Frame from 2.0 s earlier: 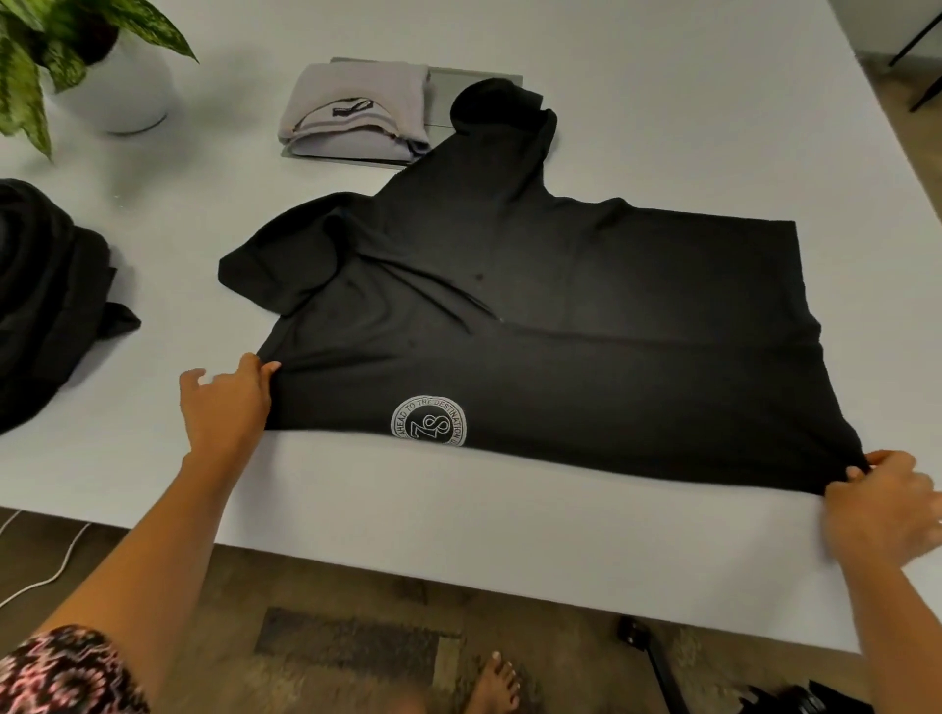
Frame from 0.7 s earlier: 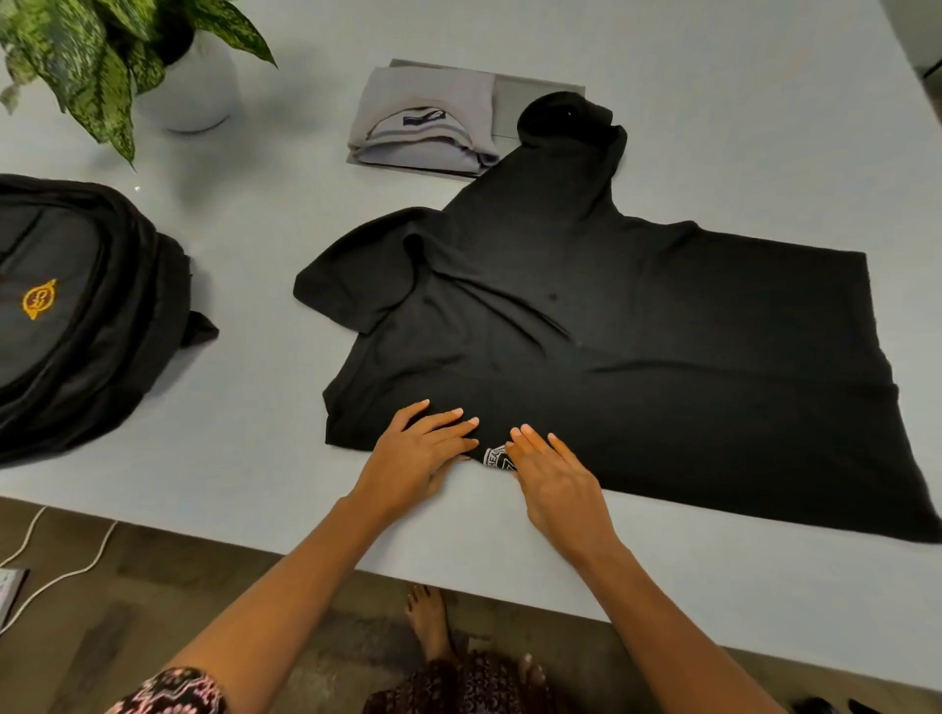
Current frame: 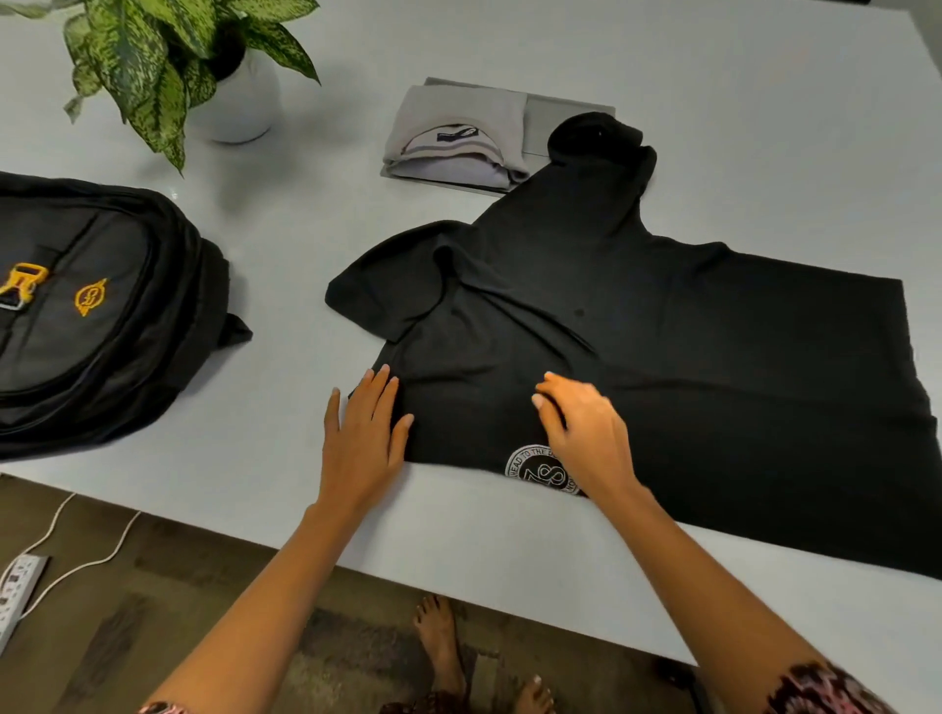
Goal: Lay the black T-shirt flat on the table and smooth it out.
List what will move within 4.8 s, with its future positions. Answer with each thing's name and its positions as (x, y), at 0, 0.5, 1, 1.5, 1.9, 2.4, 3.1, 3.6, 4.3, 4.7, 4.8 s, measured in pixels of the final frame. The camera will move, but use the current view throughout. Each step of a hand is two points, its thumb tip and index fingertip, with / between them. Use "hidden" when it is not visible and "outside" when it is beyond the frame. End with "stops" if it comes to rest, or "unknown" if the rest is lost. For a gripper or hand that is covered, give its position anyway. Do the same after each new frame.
black T-shirt: (640, 365) (603, 350) (577, 334) (562, 344) (570, 351) (600, 345) (590, 334) (605, 323) (639, 343) (660, 350) (662, 351)
left hand: (404, 414)/(389, 379) (361, 375)/(385, 375) (383, 401)/(377, 394) (357, 394)/(369, 401) (348, 390)/(349, 413) (413, 383)/(417, 356) (518, 410)/(523, 357) (528, 406)/(519, 352) (506, 410)/(502, 361) (542, 415)/(533, 364) (585, 419)/(571, 373)
right hand: (540, 400)/(544, 388) (480, 305)/(511, 282) (547, 247)/(557, 222) (399, 357)/(403, 350) (439, 337)/(437, 313) (568, 327)/(593, 310) (540, 225)/(529, 202) (552, 272)/(562, 235) (801, 451)/(821, 426) (839, 465)/(864, 447) (787, 437)/(817, 423)

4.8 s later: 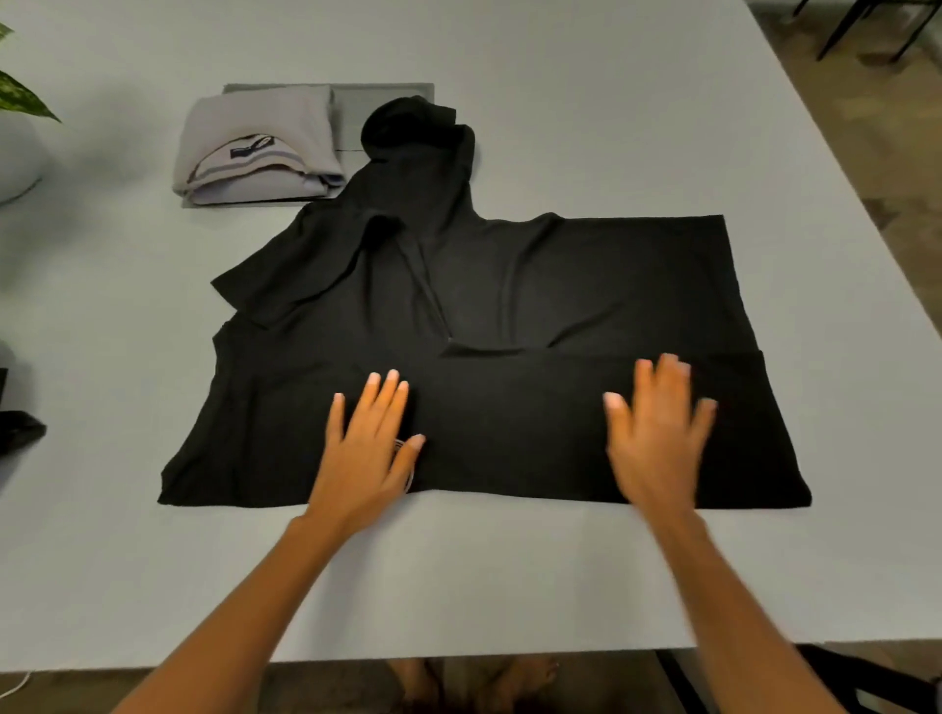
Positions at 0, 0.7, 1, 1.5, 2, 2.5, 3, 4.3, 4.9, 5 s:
black T-shirt: (486, 342) (491, 346) (491, 349) (495, 350) (484, 342) (490, 335) (487, 346) (502, 348) stops
left hand: (416, 434)/(402, 386) (469, 462)/(447, 406) (530, 372)/(506, 328) (569, 333)/(552, 290) (623, 464)/(635, 415) (629, 464)/(650, 407) (634, 464)/(638, 397) (596, 512)/(580, 506) (501, 493)/(490, 480) (488, 492)/(486, 482)
right hand: (617, 399)/(649, 375) (716, 431)/(742, 402) (691, 361)/(712, 341) (665, 347)/(682, 323) (525, 257)/(523, 228) (573, 253)/(575, 224) (677, 379)/(690, 346) (807, 449)/(811, 448) (548, 502)/(550, 481) (528, 511)/(528, 489)

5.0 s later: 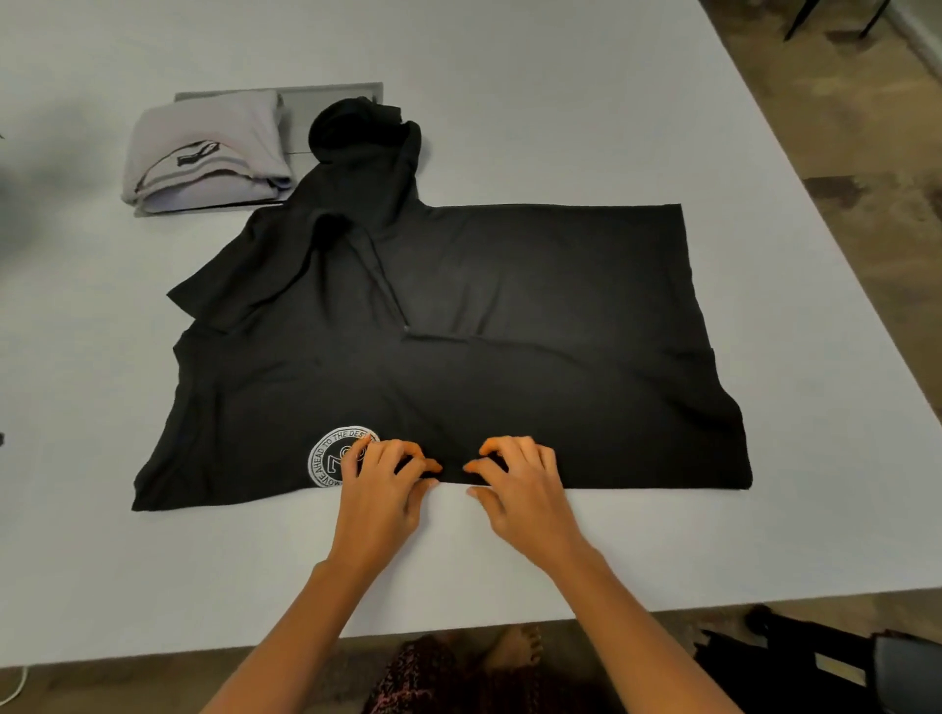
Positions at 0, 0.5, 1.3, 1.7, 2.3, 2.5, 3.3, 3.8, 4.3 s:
black T-shirt: (442, 331) (437, 339) (427, 347) (406, 345) (376, 336) (362, 335) (439, 342) (444, 342) (433, 340)
left hand: (429, 475)/(430, 466) (423, 455)/(425, 448) (320, 388)/(287, 349) (314, 400)/(280, 357) (311, 390)/(278, 349) (309, 390)/(267, 356) (273, 463)/(288, 423) (288, 452)/(300, 412) (307, 408)/(305, 380)
right hand: (471, 492)/(471, 471) (464, 454)/(475, 455) (441, 372)/(456, 348) (214, 342)/(203, 335) (240, 234)/(255, 211) (323, 255)/(311, 209) (657, 355)/(678, 374) (643, 391)/(664, 390) (642, 391)/(684, 371)

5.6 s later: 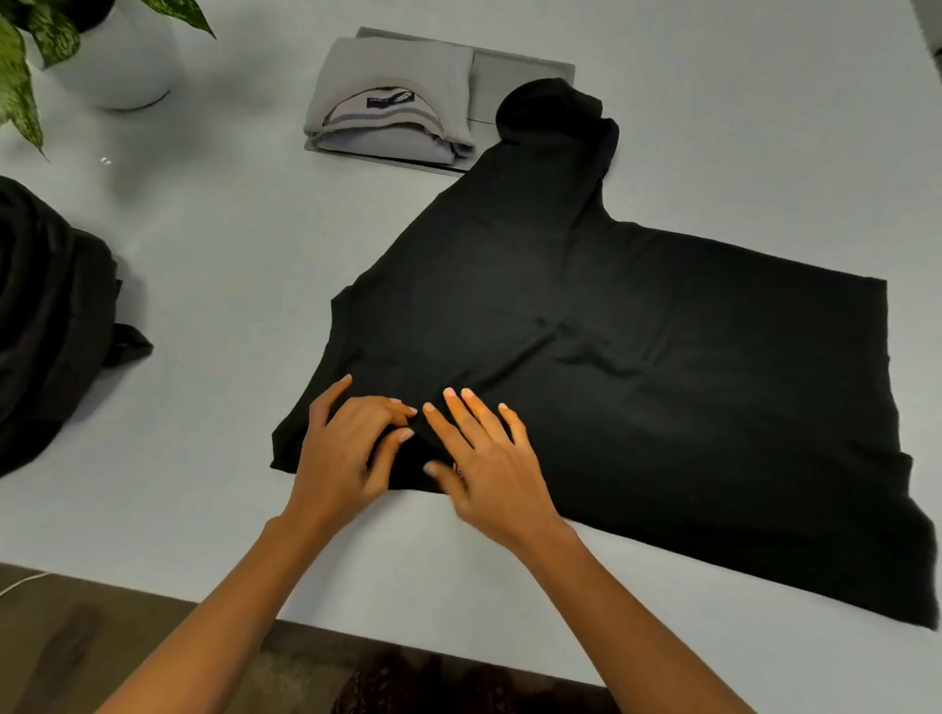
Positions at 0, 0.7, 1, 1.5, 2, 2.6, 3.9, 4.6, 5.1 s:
black T-shirt: (606, 368) (611, 365) (608, 364) (607, 363) (610, 363) (606, 360) (601, 366) (599, 348) (600, 343)
left hand: (400, 424)/(404, 423) (327, 418)/(347, 406) (338, 452)/(356, 432) (339, 432)/(356, 423) (374, 425)/(398, 414) (564, 407)/(573, 364) (581, 388)/(572, 341) (622, 285)/(628, 249) (733, 330)/(724, 281)
right hand: (437, 464)/(436, 405) (657, 513)/(614, 443) (647, 551)/(631, 482) (557, 332)/(574, 326) (590, 365)/(615, 337) (767, 455)/(800, 427) (765, 407)/(785, 390) (762, 332)/(788, 318) (797, 283)/(819, 261)

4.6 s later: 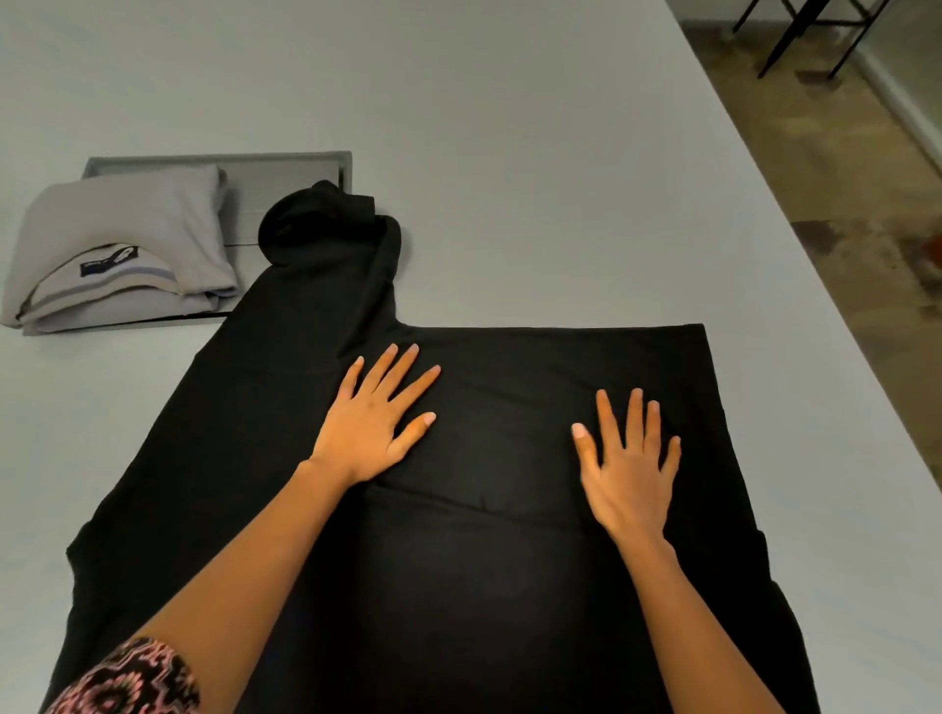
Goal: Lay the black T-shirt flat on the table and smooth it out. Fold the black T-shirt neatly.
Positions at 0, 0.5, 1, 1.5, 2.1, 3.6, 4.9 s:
black T-shirt: (419, 493) (424, 481) (438, 473) (441, 498) (413, 527) (411, 592) (383, 645)
left hand: (428, 413)/(431, 365) (558, 431)/(541, 372) (551, 414)/(536, 363) (444, 360)/(436, 350) (291, 340)/(304, 332) (395, 588)/(382, 519) (195, 567)/(208, 533)
right hand: (585, 429)/(613, 396) (615, 352)/(632, 319) (538, 342)/(534, 309) (554, 365)/(551, 356) (682, 402)/(677, 388) (752, 545)/(739, 521) (184, 494)/(205, 472)

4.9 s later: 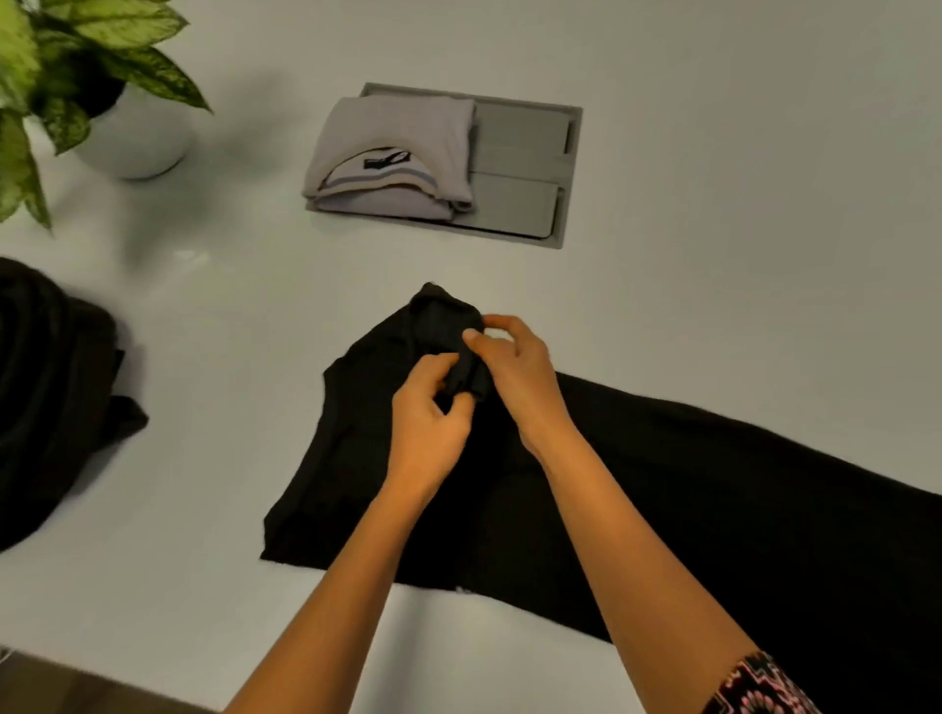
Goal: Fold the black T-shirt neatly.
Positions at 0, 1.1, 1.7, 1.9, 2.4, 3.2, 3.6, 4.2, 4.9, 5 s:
black T-shirt: (603, 508) (549, 522) (583, 506) (587, 507) (589, 519) (595, 523) (592, 516) (586, 511) (580, 517) (577, 514)
left hand: (462, 394)/(474, 373) (403, 451)/(388, 465) (388, 305)/(394, 326) (387, 325)/(382, 321) (494, 506)/(477, 476) (527, 571)/(512, 529) (523, 536)/(510, 537) (632, 496)/(613, 479) (688, 570)/(681, 565) (685, 577)/(679, 570)
right hand: (464, 336)/(471, 329) (378, 388)/(423, 388) (372, 461)/(376, 466) (383, 477)/(369, 459) (584, 492)/(590, 474) (639, 558)/(635, 500) (902, 665)/(901, 561) outside (916, 685)/(906, 579) outside

